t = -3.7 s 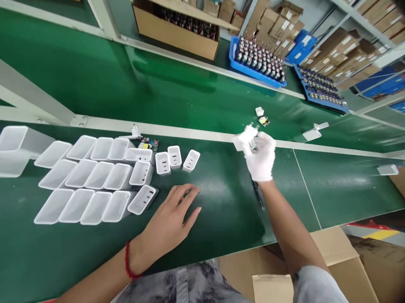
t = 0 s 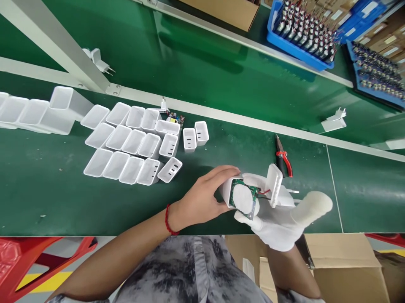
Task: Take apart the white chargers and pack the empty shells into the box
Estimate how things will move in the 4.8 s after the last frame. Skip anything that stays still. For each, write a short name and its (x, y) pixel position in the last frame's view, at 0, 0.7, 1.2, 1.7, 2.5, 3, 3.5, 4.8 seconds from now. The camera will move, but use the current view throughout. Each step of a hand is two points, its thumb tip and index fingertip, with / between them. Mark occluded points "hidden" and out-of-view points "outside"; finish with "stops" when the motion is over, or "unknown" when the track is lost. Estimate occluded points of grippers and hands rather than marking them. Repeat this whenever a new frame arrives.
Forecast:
circuit board with plug cap: hidden hidden (230, 182) (234, 186) (232, 188) (236, 186) (239, 179) (240, 172)
white charger shell: (228, 192) (227, 192) (226, 183) (225, 188) (225, 190) (232, 190) (229, 187) (233, 174)
left hand: (240, 205)/(244, 176) (238, 202)/(244, 177) (237, 197)/(235, 169) (230, 189)/(236, 170) (228, 188)/(237, 173) (232, 181)/(243, 172) (236, 174)/(235, 164) (212, 190)/(219, 185)

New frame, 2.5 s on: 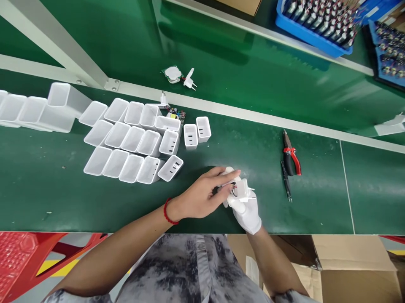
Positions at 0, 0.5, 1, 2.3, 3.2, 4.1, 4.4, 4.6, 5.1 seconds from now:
circuit board with plug cap: (235, 189) (238, 186) (243, 178) (245, 170) hidden hidden hidden hidden hidden
white charger shell: (228, 190) (236, 191) (232, 188) (236, 173) (264, 136) (257, 80) stops
circuit board with plug cap: (177, 76) (177, 76) (177, 76) (177, 76) (177, 76) (279, 95) (287, 101) (300, 111) hidden
white charger shell: (171, 167) (171, 167) (171, 167) (171, 167) (171, 167) (174, 165) (184, 176) (192, 176) (216, 178)
left hand: (231, 187)/(241, 172) (235, 180)/(247, 171) (240, 173)/(239, 162) (214, 189)/(222, 184) (216, 191)/(223, 184) (174, 174)/(184, 165) (176, 186)/(190, 179) (188, 189)/(197, 180) (216, 190)/(217, 157)
right hand: (224, 195)/(225, 177) (232, 188)/(223, 179) (238, 183)/(226, 179) (247, 184)/(248, 174) (278, 134)/(272, 128) (278, 105)/(289, 95) unknown

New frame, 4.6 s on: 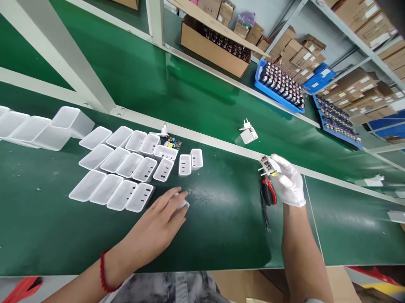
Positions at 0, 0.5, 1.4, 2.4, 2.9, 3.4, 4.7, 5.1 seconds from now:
circuit board with plug cap: (269, 166) (263, 235) (222, 226) (206, 209) (212, 210) (212, 206) (221, 221) (217, 213)
white charger shell: (182, 204) (206, 210) (210, 218) (202, 209) (206, 211) (207, 209) (215, 225) (211, 221)
left hand: (177, 218)/(187, 208) (205, 220)/(209, 188) (213, 224)/(225, 202) (211, 220)/(215, 193) (212, 209)/(217, 194) (211, 208)/(218, 196) (216, 212)/(222, 198) (215, 206)/(219, 193)
right hand: (279, 173)/(274, 155) (262, 226)/(278, 186) (226, 228)/(216, 211) (236, 229)/(252, 199) (207, 221)/(205, 194) (207, 216)/(206, 193) (217, 221)/(213, 202) (212, 221)/(209, 203)

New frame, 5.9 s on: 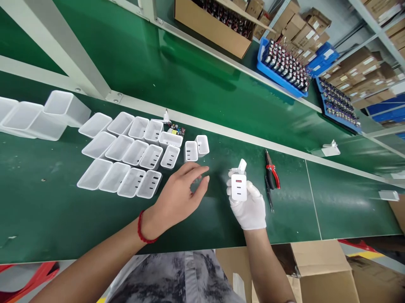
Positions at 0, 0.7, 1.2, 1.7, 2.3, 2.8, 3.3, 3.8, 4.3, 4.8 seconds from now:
white charger shell: (239, 186) (235, 115) (298, 142) stops
circuit board with plug cap: (174, 128) (174, 128) (174, 128) (175, 130) (206, 163) (239, 199) (237, 199) (232, 194) (228, 194) (224, 196)
white charger shell: (191, 151) (190, 150) (196, 179) (197, 188) (210, 188) (222, 196) (223, 197) (223, 194) (219, 199) (216, 202)
left hand: (206, 179)/(209, 170) (187, 172)/(192, 163) (189, 193)/(195, 190) (194, 200)/(200, 180) (214, 201)/(212, 174) (228, 205)/(233, 182) (227, 202)/(235, 184) (232, 209)/(231, 182) (221, 207)/(228, 186) (222, 195)/(230, 187)
right hand: (246, 179)/(236, 169) (241, 117)/(244, 112) (184, 137)/(171, 116) (183, 142)/(167, 116) unknown

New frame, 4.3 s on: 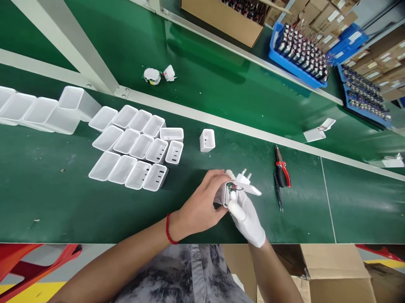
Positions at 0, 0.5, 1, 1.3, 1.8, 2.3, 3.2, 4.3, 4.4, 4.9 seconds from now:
circuit board with plug cap: (234, 190) (229, 191) (229, 197) (237, 194) (237, 187) (242, 177) hidden hidden hidden hidden
white charger shell: (224, 194) (221, 196) (222, 194) (232, 196) (232, 192) (231, 186) (258, 182) (252, 92) stops
circuit board with plug cap: (156, 76) (156, 76) (156, 76) (156, 76) (156, 76) (156, 76) (156, 76) (274, 102) (274, 103) (298, 106)
white charger shell: (208, 140) (208, 140) (208, 140) (208, 140) (208, 140) (208, 140) (208, 140) (207, 138) (208, 139) (214, 164)
left hand: (226, 203)/(234, 181) (227, 191)/(236, 183) (226, 193)/(233, 184) (235, 189)/(243, 182) (233, 180)/(237, 176) (211, 188)/(213, 178) (205, 193)/(208, 183) (209, 160)/(213, 143) (209, 159)/(213, 145) (212, 172)/(217, 155)
right hand: (228, 199)/(226, 171) (220, 200)/(216, 179) (219, 201)/(216, 186) (233, 196)/(228, 183) (232, 201)/(241, 187) (238, 193)/(238, 183) (273, 177)/(268, 165) (261, 110)/(273, 104) (261, 112)/(273, 107) (288, 120)/(286, 106)

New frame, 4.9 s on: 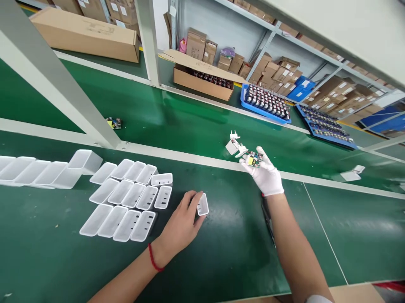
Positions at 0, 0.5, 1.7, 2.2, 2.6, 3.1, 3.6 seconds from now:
circuit board with plug cap: (251, 159) (232, 207) (224, 233) (218, 232) (218, 229) (218, 231) (218, 226)
white charger shell: (202, 204) (205, 215) (208, 225) (208, 223) (209, 224) (211, 226) (216, 227)
left hand: (201, 212)/(204, 195) (203, 226)/(204, 201) (207, 242)/(214, 212) (212, 238)/(217, 208) (213, 240)/(219, 209) (214, 240)/(222, 212) (220, 244)/(221, 212)
right hand: (257, 159)/(256, 147) (248, 200)/(236, 178) (228, 235)/(227, 208) (226, 231)/(226, 217) (227, 233)/(226, 225) (224, 231)/(222, 224) (223, 232)/(220, 206)

